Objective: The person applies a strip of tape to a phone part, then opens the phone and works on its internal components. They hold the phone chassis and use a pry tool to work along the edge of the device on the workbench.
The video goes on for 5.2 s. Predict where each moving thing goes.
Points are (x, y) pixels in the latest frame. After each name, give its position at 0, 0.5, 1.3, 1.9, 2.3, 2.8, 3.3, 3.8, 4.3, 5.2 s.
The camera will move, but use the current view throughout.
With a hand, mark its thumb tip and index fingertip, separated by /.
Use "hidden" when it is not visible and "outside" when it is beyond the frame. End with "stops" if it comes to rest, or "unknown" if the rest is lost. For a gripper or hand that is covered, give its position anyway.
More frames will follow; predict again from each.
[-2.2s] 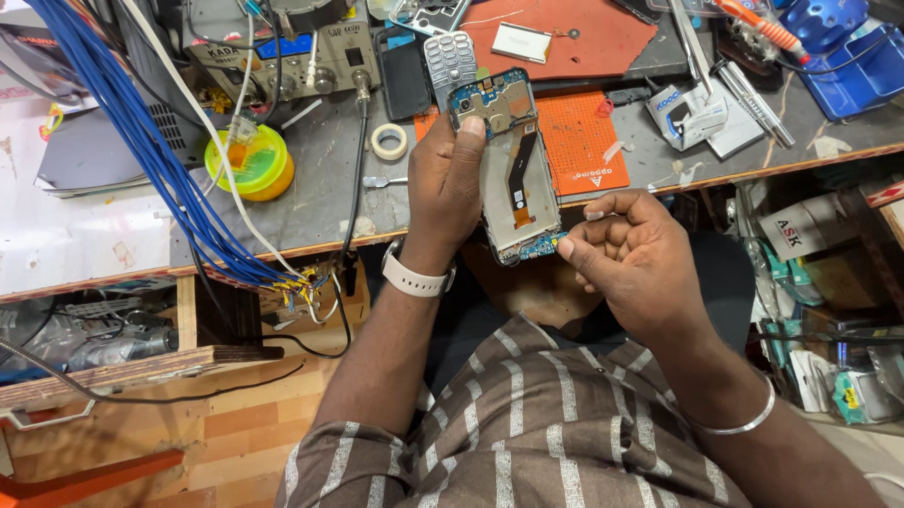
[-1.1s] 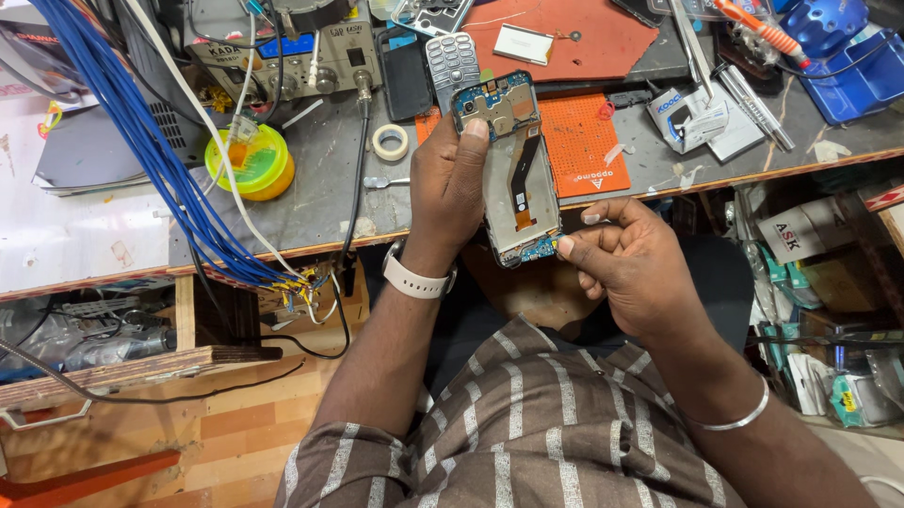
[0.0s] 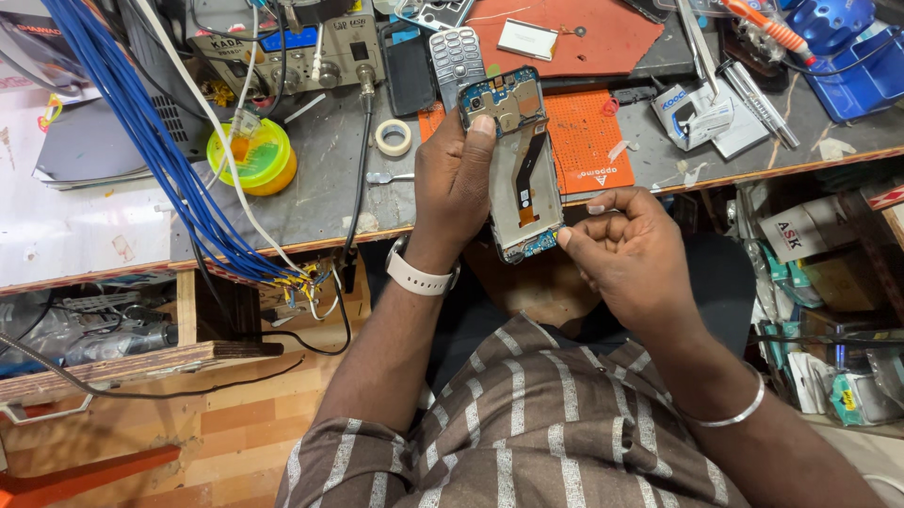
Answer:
opened smartphone chassis: (513, 165) (503, 160) (499, 159) (503, 158) (502, 158) (517, 142) (535, 82) (522, 86) (504, 90) (509, 85)
small blue circuit board: (538, 244) (542, 237) (537, 236) (535, 237) (535, 236) (553, 221) (562, 182) (560, 174) (536, 180) (535, 175)
left hand: (485, 118)/(505, 104) (466, 112)/(492, 106) (459, 109)/(487, 104) (464, 110)/(492, 101) (462, 110)/(490, 102) (518, 141)/(487, 76) (554, 191)/(525, 91) (543, 178)/(512, 86) (526, 178)/(476, 81) (521, 179)/(479, 76)
right hand: (569, 233)/(590, 210) (568, 229)/(585, 210) (544, 245)/(561, 224) (546, 244)/(557, 230) (562, 232)/(577, 196) (575, 215)/(586, 185) (586, 183)/(602, 145) (585, 174)/(608, 128) (552, 177)/(575, 114) (549, 172)/(576, 105)

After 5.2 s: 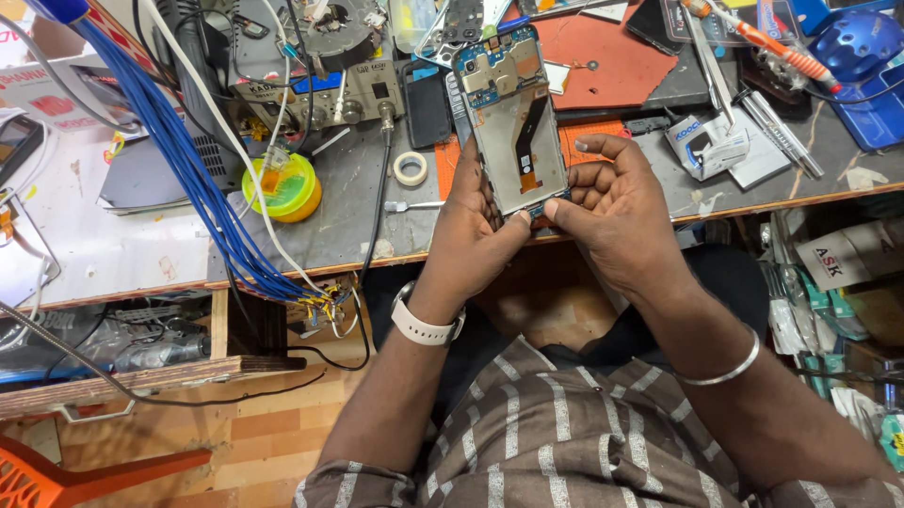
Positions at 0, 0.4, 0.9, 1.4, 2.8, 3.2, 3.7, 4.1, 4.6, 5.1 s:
small blue circuit board: (538, 210) (540, 205) (539, 216) (538, 217) (545, 204) (544, 204) (544, 203) (544, 194) stops
left hand: (524, 215)/(485, 120) (522, 214)/(478, 120) (526, 212)/(496, 126) (523, 212)/(494, 128) (518, 205)/(491, 125) (530, 204)/(480, 122) (530, 210)/(479, 124) (528, 205)/(471, 120) (539, 208)/(480, 124) (541, 208)/(474, 130)
right hand: (553, 208)/(579, 144) (556, 206)/(597, 141) (554, 215)/(540, 156) (548, 217)/(524, 163) (567, 202)/(590, 149) (557, 209)/(573, 154) (560, 202)/(576, 152) (559, 206)/(595, 141) stops

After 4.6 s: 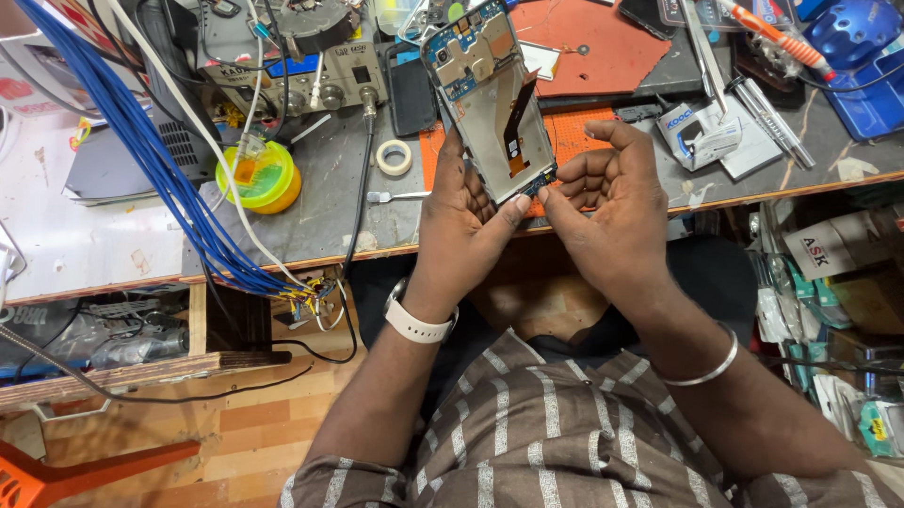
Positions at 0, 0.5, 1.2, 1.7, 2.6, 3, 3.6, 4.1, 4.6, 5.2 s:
opened smartphone chassis: (492, 107) (493, 109) (489, 111) (484, 115) (486, 122) (466, 126) (454, 119) (465, 113) (458, 115) (466, 112)
silver craft knife pry tool: (781, 121) (781, 121) (781, 121) (781, 121) (781, 121) (781, 121) (800, 105) (678, 195) (611, 199) (594, 205)
small blue circuit board: (535, 185) (536, 188) (533, 184) (529, 184) (536, 179) (532, 180) (522, 175) (532, 170) (526, 162) (530, 158)
left hand: (525, 201)/(464, 113) (526, 201)/(456, 120) (527, 198)/(463, 127) (517, 198)/(449, 129) (523, 202)/(470, 149) (518, 203)/(463, 150) (508, 194)/(449, 127) (513, 187)/(464, 126) (508, 175)/(466, 132) (510, 172)/(471, 129)
right hand: (546, 195)/(590, 129) (540, 193)/(588, 134) (539, 188)/(589, 132) (535, 190)/(583, 136) (559, 176)/(585, 146) (585, 156)/(619, 118) (804, 115)/(816, 95) (686, 211)/(696, 201) (617, 197)/(607, 181) (585, 205)/(584, 184)

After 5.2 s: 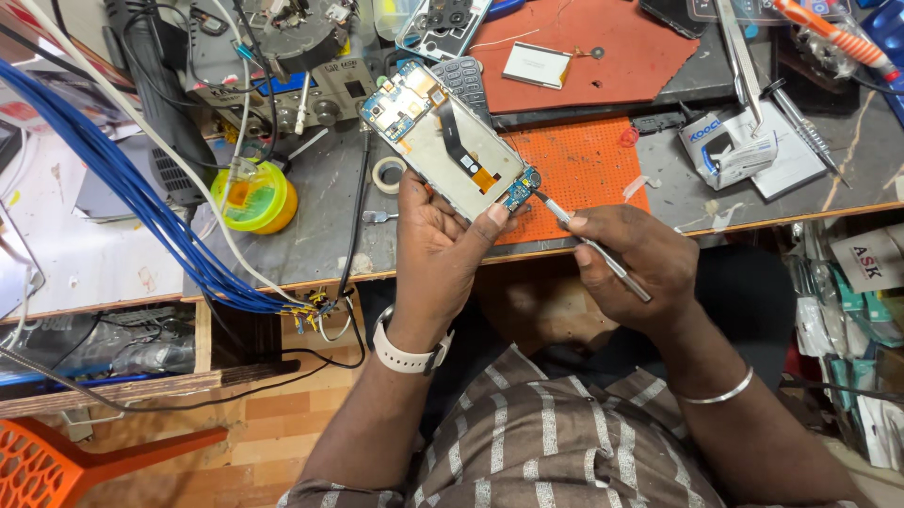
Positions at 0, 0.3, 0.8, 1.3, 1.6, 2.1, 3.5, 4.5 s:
silver craft knife pry tool: (590, 243) (579, 248) (590, 244) (576, 237) (562, 236) (609, 182) (591, 174) (580, 181)
small blue circuit board: (520, 190) (516, 192) (515, 191) (513, 191) (510, 189) (522, 204) (533, 211) (531, 212)
right hand: (580, 242)/(578, 221) (568, 242)/(559, 228) (578, 242)/(569, 220) (574, 245)/(556, 226) (562, 240)/(547, 231) (564, 222)/(575, 189) (561, 193)/(562, 183) (554, 211)/(554, 192)

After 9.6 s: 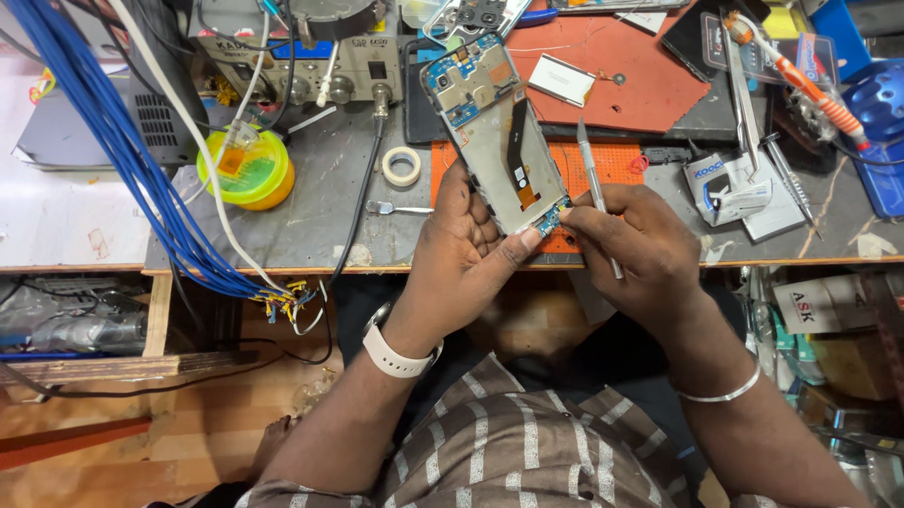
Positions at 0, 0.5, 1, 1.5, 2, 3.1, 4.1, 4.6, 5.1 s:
opened smartphone chassis: (496, 138) (490, 146) (491, 144) (488, 150) (499, 144) (506, 127) (523, 135) (511, 136) (504, 142)
silver craft knife pry tool: (599, 199) (591, 201) (596, 200) (584, 203) (590, 198) (598, 180) (606, 182) (597, 187) (588, 193)
small blue circuit board: (551, 219) (544, 224) (536, 228) (533, 232) (541, 226) (557, 209) (557, 215) (549, 222) (550, 223)
left hand: (529, 235)/(489, 143) (520, 236)/(487, 156) (519, 242)/(485, 159) (519, 241)/(479, 159) (518, 246)/(489, 147) (534, 241)/(525, 218) (516, 221)/(510, 216) (527, 231)/(478, 147) (531, 237)/(483, 153)
right hand: (571, 226)/(569, 212) (573, 233)/(568, 215) (560, 223)/(578, 200) (541, 240)/(570, 205) (546, 229)/(577, 198) (569, 217)/(590, 182) (581, 205)/(597, 183) (566, 223)/(587, 191) (551, 236)/(578, 197)

